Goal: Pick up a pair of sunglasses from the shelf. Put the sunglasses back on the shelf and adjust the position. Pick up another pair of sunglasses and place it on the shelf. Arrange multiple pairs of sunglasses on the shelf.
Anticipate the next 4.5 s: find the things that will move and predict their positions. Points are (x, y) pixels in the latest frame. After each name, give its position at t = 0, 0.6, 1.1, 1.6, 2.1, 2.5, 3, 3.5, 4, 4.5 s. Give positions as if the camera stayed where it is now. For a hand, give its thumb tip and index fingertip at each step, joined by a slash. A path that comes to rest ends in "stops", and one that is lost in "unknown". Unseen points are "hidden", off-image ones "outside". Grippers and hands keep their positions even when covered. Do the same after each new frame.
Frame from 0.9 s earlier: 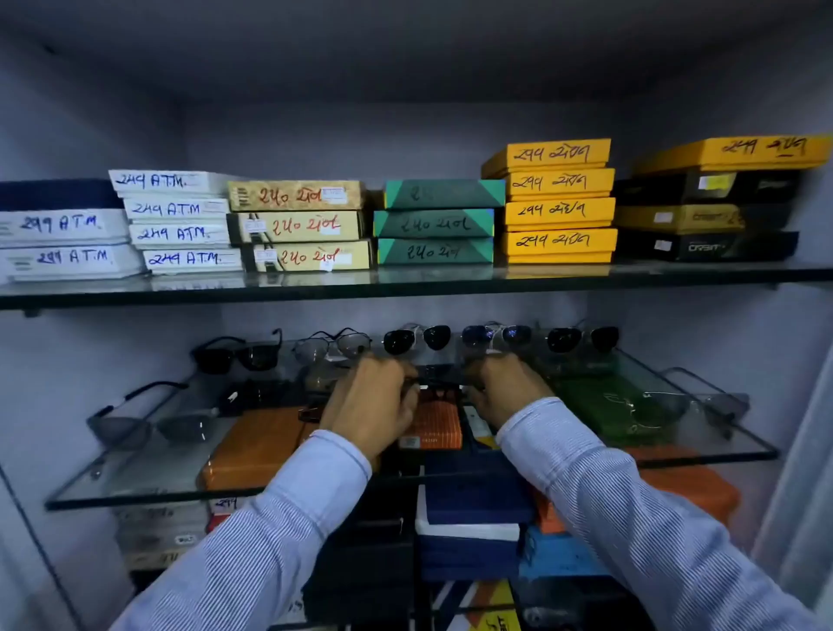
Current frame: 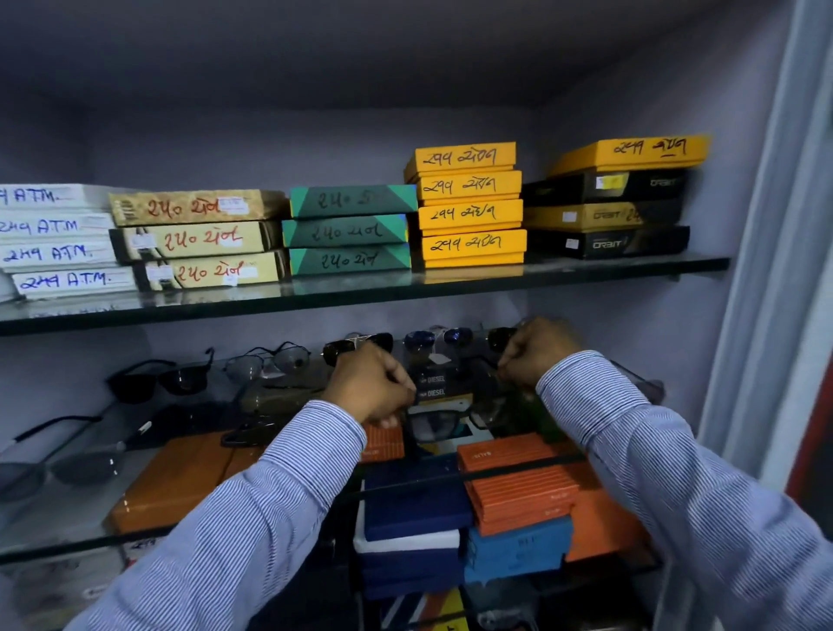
black-framed sunglasses with grey lenses: (466, 422) (483, 419) (495, 409) stops
thick-framed brown sunglasses: (252, 433) (252, 433) (252, 433) (269, 429) (318, 438) (354, 458) (364, 441) (373, 434) stops
thin metal-framed sunglasses: (282, 398) (282, 398) (282, 398) (282, 398) (282, 398) hidden hidden hidden (302, 401) (276, 384)
left hand: (407, 397)/(408, 394) (431, 387)/(425, 390) (250, 413)/(263, 409) (257, 427)/(246, 421) (285, 420)/(277, 421) (300, 437)/(295, 421) (311, 423)/(305, 413) (315, 390)/(294, 398) (267, 402)/(270, 392) (225, 361)/(230, 356)
right hand: (504, 374)/(504, 372) (515, 375)/(527, 364) (333, 396)/(333, 402) (315, 417)/(315, 410) (353, 395)/(355, 388) (391, 404)/(401, 394) (397, 399)/(413, 362) (389, 390)/(411, 363) (334, 376)/(337, 366) (314, 365)/(303, 353)

